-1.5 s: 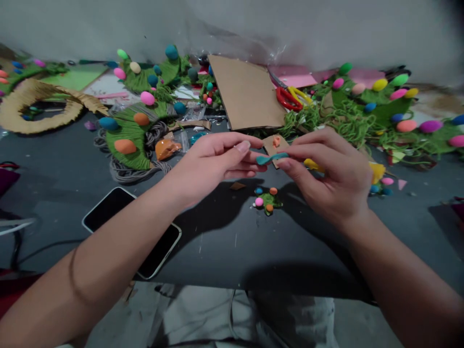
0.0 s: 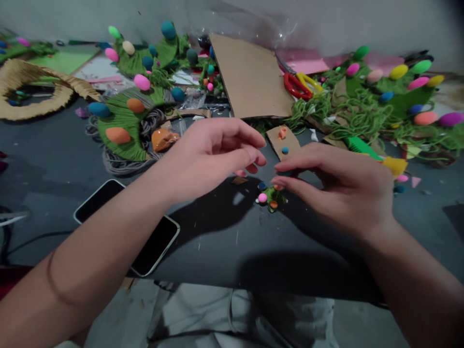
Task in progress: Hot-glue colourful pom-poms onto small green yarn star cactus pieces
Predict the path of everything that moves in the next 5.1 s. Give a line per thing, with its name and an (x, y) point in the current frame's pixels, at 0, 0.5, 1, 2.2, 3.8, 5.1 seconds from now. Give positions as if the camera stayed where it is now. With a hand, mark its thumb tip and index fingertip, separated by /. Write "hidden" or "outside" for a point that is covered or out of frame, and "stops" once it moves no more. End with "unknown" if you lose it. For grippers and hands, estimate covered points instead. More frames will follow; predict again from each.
teal clay ball: hidden (284, 164) (277, 171) (272, 170) hidden hidden
left hand: (264, 153)/(269, 149) (265, 160)/(271, 156) (276, 169)/(283, 148) (280, 164)/(275, 164) (279, 166)/(267, 159) (272, 159)/(263, 167)
right hand: (274, 183)/(275, 175) (285, 171)/(270, 166) (272, 180)/(268, 169) (278, 169)/(288, 185) (274, 177)/(265, 174) (321, 135)/(331, 128)

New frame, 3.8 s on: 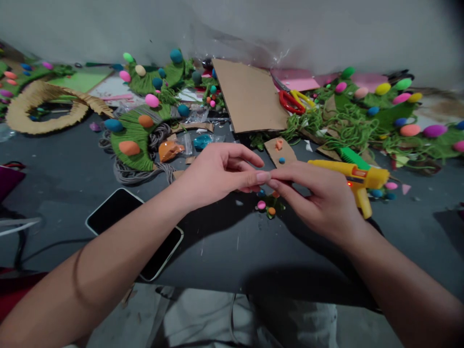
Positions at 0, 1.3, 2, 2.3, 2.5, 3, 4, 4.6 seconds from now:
left hand: (275, 176)/(265, 169) (268, 169)/(262, 176) (265, 169)/(264, 174) (266, 170)/(266, 172) (265, 163)/(267, 165) (270, 163)/(265, 165) (246, 128)/(263, 150) (218, 97)/(263, 132)
right hand: (271, 186)/(263, 183) (313, 148)/(321, 142) (299, 144)/(290, 147) (288, 148)/(287, 153) (287, 150)/(288, 152) (259, 179)/(263, 169) (269, 167)/(252, 159) (241, 216)/(232, 156)

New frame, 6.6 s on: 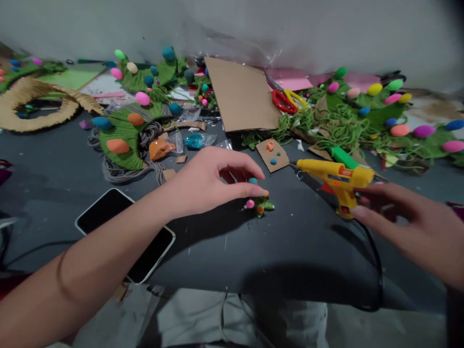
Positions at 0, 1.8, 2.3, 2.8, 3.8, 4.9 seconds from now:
yellow hot glue gun: (341, 180) (341, 212) (359, 188) (349, 187) stops
teal clay ball: hidden hidden hidden (270, 197) (284, 207) (272, 205)
left hand: (265, 192)/(263, 186) (258, 205)/(280, 188) (262, 204)/(278, 195) (272, 203)/(283, 176) (252, 196)/(264, 169) (253, 211)/(250, 194)
right hand: (345, 209)/(352, 195) (322, 236)/(308, 220) (331, 202)/(345, 197) (296, 229)/(293, 189) (283, 217)/(282, 205) (280, 212)/(273, 204)

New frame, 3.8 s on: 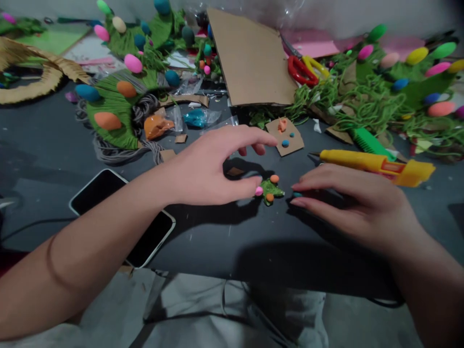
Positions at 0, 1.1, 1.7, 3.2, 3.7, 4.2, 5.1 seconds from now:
green yarn star with coloured balls: (269, 189) (270, 189) (273, 185) hidden (432, 206) stops
teal clay ball: (297, 194) (283, 192) (284, 188) hidden outside stops
left hand: (261, 181)/(277, 150) (261, 198)/(258, 180) (264, 196)/(259, 178) (270, 201)/(268, 171) (245, 161)/(246, 152) (248, 161)/(251, 154) (249, 165)/(251, 159)
right hand: (295, 205)/(295, 192) (291, 199)/(284, 191) (290, 202)/(287, 185) unknown

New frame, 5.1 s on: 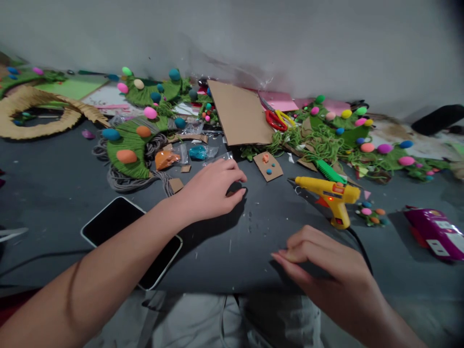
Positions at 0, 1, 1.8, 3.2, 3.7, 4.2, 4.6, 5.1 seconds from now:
left hand: (244, 189)/(244, 185) (238, 180)/(240, 178) (224, 173)/(220, 175) (244, 221)/(239, 205) stops
right hand: (284, 255)/(289, 272) (301, 249)/(280, 240) (243, 173)/(242, 168) (294, 181)/(286, 179) (275, 170)/(280, 172) unknown

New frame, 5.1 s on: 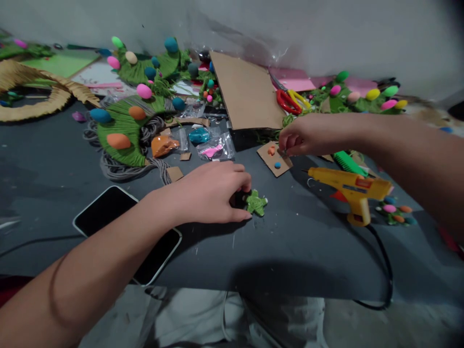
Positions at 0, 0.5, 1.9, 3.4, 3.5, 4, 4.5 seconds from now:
left hand: (249, 214)/(244, 195) (249, 214)/(243, 195) (222, 148)/(221, 145) (212, 134)/(219, 128) (215, 136)/(222, 132) (235, 160)/(237, 159) (235, 163)/(238, 161)
right hand: (290, 150)/(284, 154) (291, 142)/(303, 134) (268, 203)/(269, 203) (303, 150)/(300, 149) (295, 150)/(297, 151) (279, 158)/(283, 158) (278, 168)/(283, 164)

